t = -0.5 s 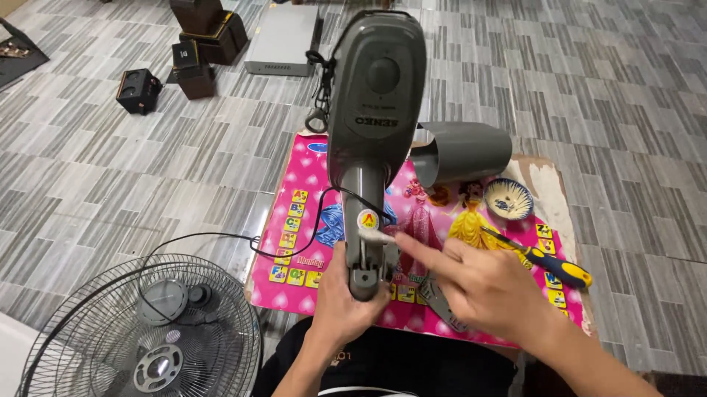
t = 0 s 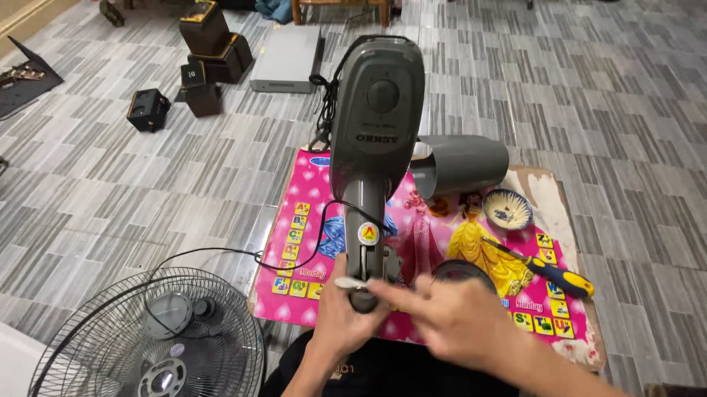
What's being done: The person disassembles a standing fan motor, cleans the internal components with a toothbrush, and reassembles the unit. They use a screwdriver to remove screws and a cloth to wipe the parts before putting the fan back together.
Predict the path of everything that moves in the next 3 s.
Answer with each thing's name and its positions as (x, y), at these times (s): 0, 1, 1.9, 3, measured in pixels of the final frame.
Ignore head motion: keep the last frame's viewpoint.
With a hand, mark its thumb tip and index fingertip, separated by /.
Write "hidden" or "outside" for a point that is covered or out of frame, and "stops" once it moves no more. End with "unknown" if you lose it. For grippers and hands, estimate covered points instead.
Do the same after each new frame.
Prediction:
gray fan body with motor: (370, 163) (371, 160) (375, 160) (345, 159)
white toothbrush: (362, 285) (389, 291) (394, 292) (382, 281)
left hand: (384, 295)/(368, 265) (388, 295)/(369, 260) (389, 295)/(369, 260) (367, 295)/(350, 249)
right hand: (419, 305)/(376, 273) (434, 312)/(400, 287) (444, 316)/(404, 287) (413, 309)/(392, 283)

